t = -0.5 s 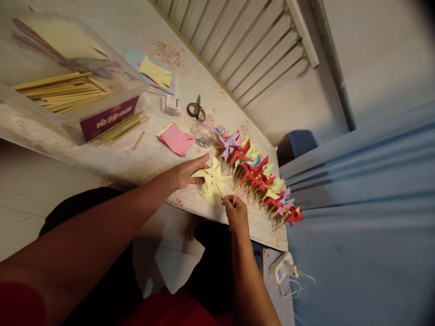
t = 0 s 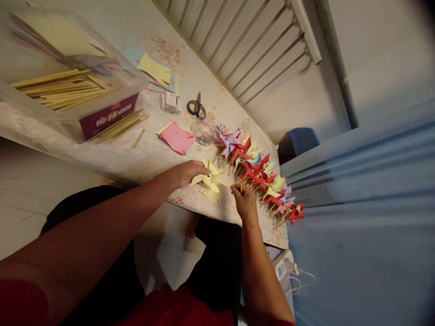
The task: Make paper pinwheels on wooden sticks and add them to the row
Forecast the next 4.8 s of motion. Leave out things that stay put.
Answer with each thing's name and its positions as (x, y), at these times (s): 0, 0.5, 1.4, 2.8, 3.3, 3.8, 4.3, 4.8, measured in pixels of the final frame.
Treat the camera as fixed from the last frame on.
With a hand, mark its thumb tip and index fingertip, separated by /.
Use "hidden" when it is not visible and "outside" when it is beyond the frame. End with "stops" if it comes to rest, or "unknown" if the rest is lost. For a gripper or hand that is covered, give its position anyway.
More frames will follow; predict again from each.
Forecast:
yellow paper pinwheel on a wooden stick: (209, 177) (208, 177) (209, 175) (210, 175) (210, 174) (206, 167) (202, 157) (200, 160)
left hand: (213, 174)/(207, 172) (207, 178)/(206, 175) (209, 175)/(209, 173) (212, 175)/(208, 173) (212, 174)/(207, 172) (206, 165)/(202, 164) (202, 155)/(200, 155) (200, 160)/(199, 157)
right hand: (233, 189)/(231, 190) (233, 182)/(231, 185) (276, 182)/(261, 183) (235, 184)/(228, 185) (235, 185)/(228, 186) (251, 192)/(244, 193) (228, 175)/(224, 176) unknown

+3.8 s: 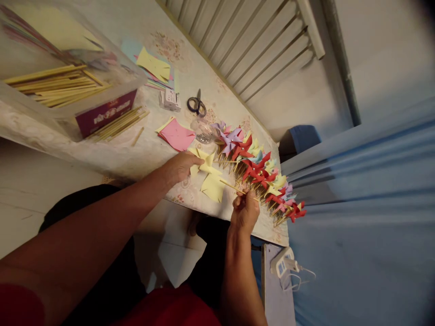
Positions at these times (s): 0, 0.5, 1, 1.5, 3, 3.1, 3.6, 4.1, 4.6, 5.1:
yellow paper pinwheel on a wooden stick: (207, 165) (202, 155) (201, 158) (205, 165) (218, 164) (218, 163) (214, 159) (211, 156) stops
left hand: (207, 164)/(203, 162) (202, 153)/(200, 153) (201, 158)/(199, 155) (203, 165)/(204, 163) (209, 165)/(203, 163) (209, 166)/(205, 165) (209, 172)/(206, 170) (208, 174)/(205, 173) stops
right hand: (252, 190)/(245, 191) (228, 173)/(225, 174) unknown

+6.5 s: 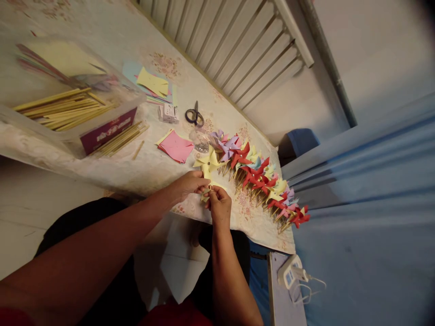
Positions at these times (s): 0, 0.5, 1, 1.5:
yellow paper pinwheel on a wooden stick: (208, 163) (208, 162) (218, 166) (238, 185)
left hand: (211, 184)/(208, 184) (210, 183)/(207, 184) (213, 187)/(207, 187) (184, 177)/(184, 179)
right hand: (211, 190)/(208, 189) (209, 191)/(206, 190) (218, 193)/(215, 196) (237, 210)/(234, 211)

